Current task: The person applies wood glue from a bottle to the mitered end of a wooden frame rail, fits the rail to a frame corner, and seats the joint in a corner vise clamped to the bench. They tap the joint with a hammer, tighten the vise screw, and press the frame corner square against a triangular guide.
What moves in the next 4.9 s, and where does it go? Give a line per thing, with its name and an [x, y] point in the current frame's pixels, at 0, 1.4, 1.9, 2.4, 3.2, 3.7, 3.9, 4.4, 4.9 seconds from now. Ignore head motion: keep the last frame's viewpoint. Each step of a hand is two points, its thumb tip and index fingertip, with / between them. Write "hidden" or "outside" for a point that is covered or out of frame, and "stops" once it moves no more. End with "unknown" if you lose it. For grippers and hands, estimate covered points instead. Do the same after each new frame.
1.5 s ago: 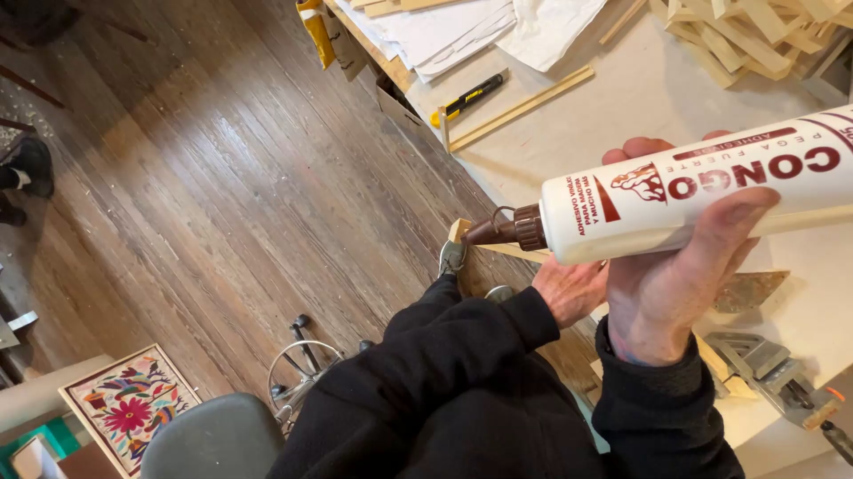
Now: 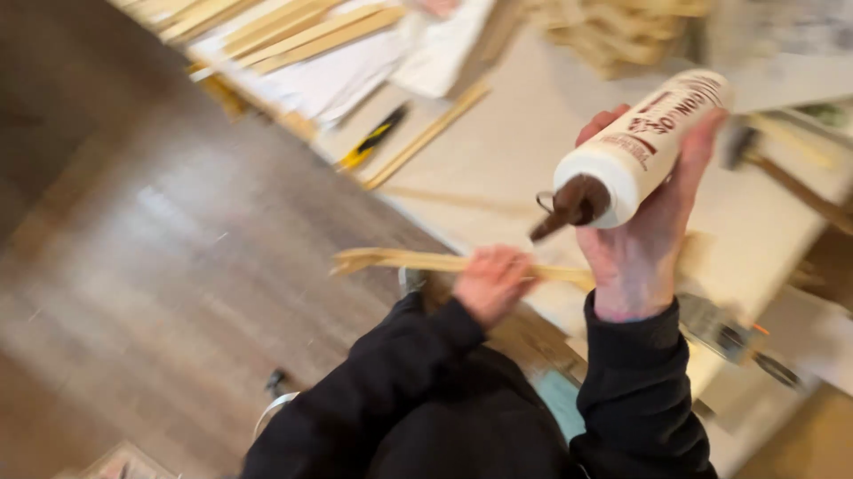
white glue bottle with brown nozzle: [642, 146] [608, 74] stops
L-shaped wooden frame half: [420, 261] [315, 294] [361, 294] [361, 302] stops
left hand: [538, 280]/[528, 262] [466, 290]/[456, 250] [504, 306]/[495, 264] [511, 314]/[499, 268] stops
right hand: [726, 123]/[641, 102] [595, 270]/[566, 255] [611, 333]/[588, 310] [616, 319]/[594, 296] [619, 317]/[596, 297] [626, 317]/[603, 299] [619, 318]/[593, 300] [638, 333]/[622, 322] [639, 336]/[611, 329]

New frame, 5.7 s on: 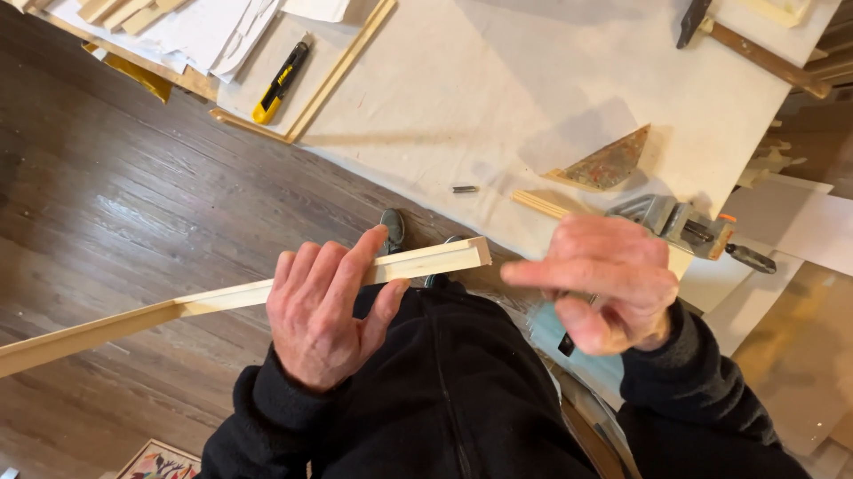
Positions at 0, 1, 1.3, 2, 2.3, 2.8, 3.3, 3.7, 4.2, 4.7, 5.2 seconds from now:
L-shaped wooden frame half: [196, 305] [327, 325] [292, 246] [252, 290] stops
left hand: [402, 276]/[376, 225] outside [334, 281]/[300, 255] [372, 267]/[406, 220] [383, 267]/[416, 225] [376, 277]/[412, 228] stops
right hand: [565, 284]/[520, 278] [409, 163]/[408, 74] [384, 201]/[429, 68] [520, 228]/[503, 201] [507, 227]/[477, 210] [511, 228]/[482, 210] [511, 226]/[480, 211] [516, 228]/[481, 215] [523, 244]/[495, 237] [514, 243]/[487, 227] [509, 248]/[487, 235]

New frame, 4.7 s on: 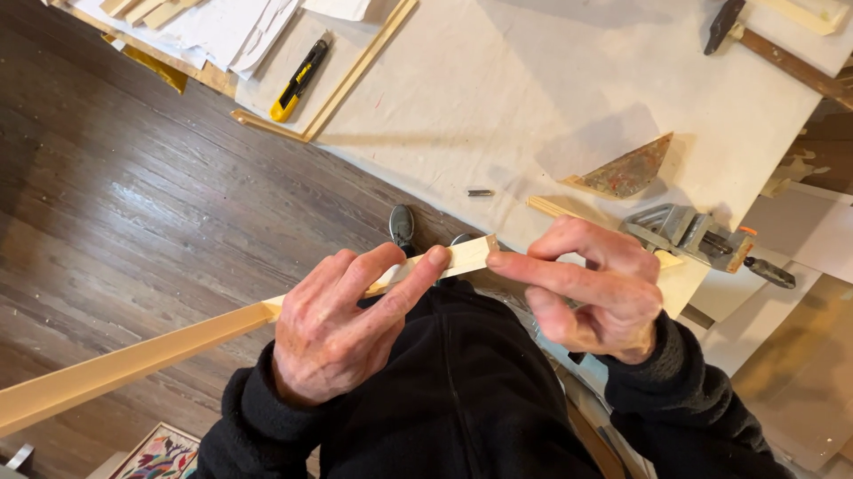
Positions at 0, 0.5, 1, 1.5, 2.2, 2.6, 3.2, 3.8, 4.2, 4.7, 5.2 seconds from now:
L-shaped wooden frame half: [267, 311] [266, 311] [268, 313] [268, 314] [269, 314] [268, 315] [268, 314] [274, 315] [281, 309] [310, 285] [543, 195]
left hand: [391, 301]/[439, 251] [392, 305]/[439, 251] [394, 303]/[440, 249] [395, 305]/[439, 251] [395, 303]/[439, 248] [396, 301]/[438, 251] [396, 301]/[439, 248] [385, 295]/[432, 247] [393, 289]/[436, 246] [404, 280]/[433, 262] [532, 323]/[602, 333]
right hand: [539, 272]/[511, 256] [532, 277]/[511, 264] [540, 277]/[516, 259] [539, 278]/[513, 256] [536, 280]/[502, 270] [550, 278]/[523, 259] [532, 302]/[509, 256] [615, 277]/[531, 243] [580, 308]/[534, 243] [580, 303]/[563, 247] [543, 231]/[555, 160]

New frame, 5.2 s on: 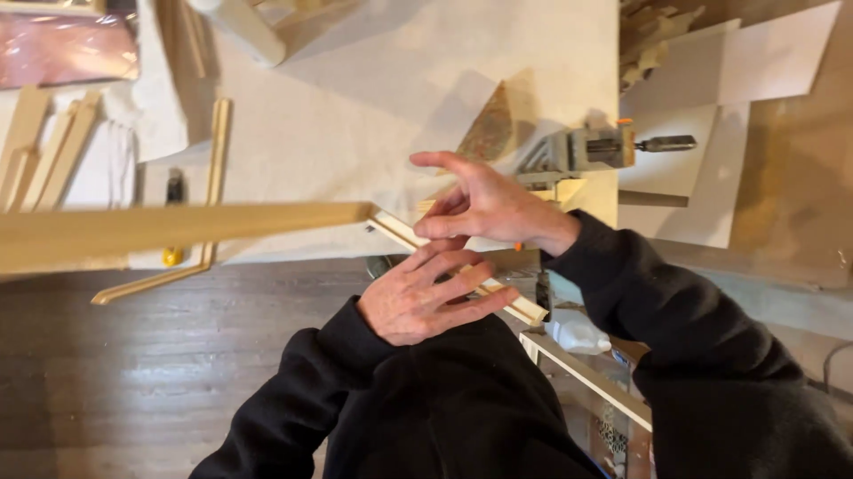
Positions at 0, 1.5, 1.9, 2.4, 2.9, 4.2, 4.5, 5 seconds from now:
L-shaped wooden frame half: [371, 213] [428, 124] stops
L-shaped wooden frame half: [209, 251] [209, 251] [241, 160] [152, 294] outside outside outside outside
left hand: [463, 309]/[514, 286] [270, 216]/[241, 191] [222, 179]/[214, 154] [214, 245]/[217, 227] [248, 336]/[221, 307] [221, 384]/[196, 374] [188, 391]/[157, 389] [194, 397]/[161, 393]
right hand: [423, 229]/[409, 163] [595, 107]/[611, 85] [473, 292]/[465, 272] [437, 324]/[428, 299] [416, 285]/[433, 317] [356, 298]/[348, 283] [356, 340]/[317, 302] [350, 368]/[321, 341]

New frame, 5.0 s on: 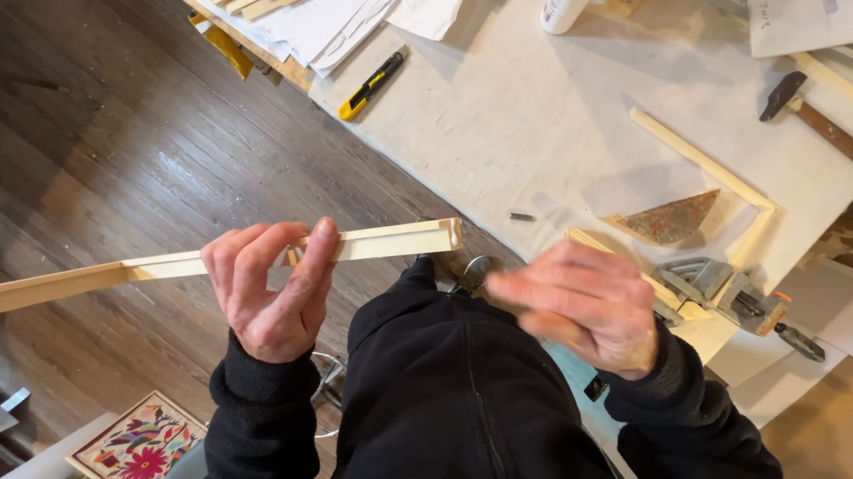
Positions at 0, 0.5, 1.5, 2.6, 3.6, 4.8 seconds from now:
L-shaped wooden frame half: [140, 269] [159, 257] [172, 247] stops
left hand: [337, 243]/[333, 224] [360, 248]/[366, 233] [373, 250]/[384, 234] stops
right hand: [515, 331]/[498, 289] [518, 308]/[529, 254] [558, 324]/[529, 273] [575, 323]/[523, 242] [592, 334]/[532, 253] [603, 327]/[539, 233]

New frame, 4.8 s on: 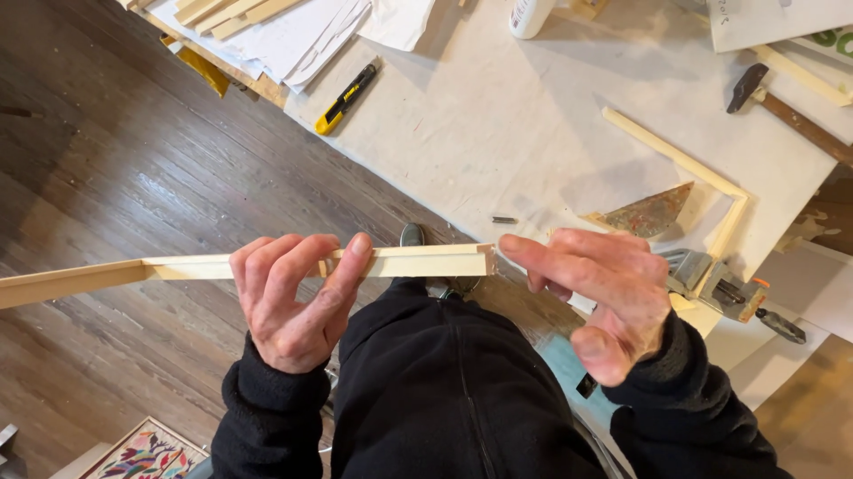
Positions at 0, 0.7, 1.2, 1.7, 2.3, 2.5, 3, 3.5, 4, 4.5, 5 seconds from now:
L-shaped wooden frame half: [160, 267] [162, 266] [348, 269] [371, 270] [329, 298] [312, 293] [307, 294] stops
left hand: [360, 260]/[368, 242] [360, 257]/[359, 236] [1, 344]/[35, 302] outside/[7, 244] [422, 287]/[463, 242] [421, 289]/[462, 249] [425, 295]/[466, 255] stops
right hand: [583, 319]/[518, 232] [643, 284]/[564, 233] [508, 199]/[509, 116] [502, 213]/[537, 117] [478, 275]/[524, 184] [549, 265]/[537, 237] [548, 287]/[522, 271] [547, 280]/[528, 255] [551, 284]/[523, 269] [551, 294]/[523, 263] [564, 291]/[531, 267]

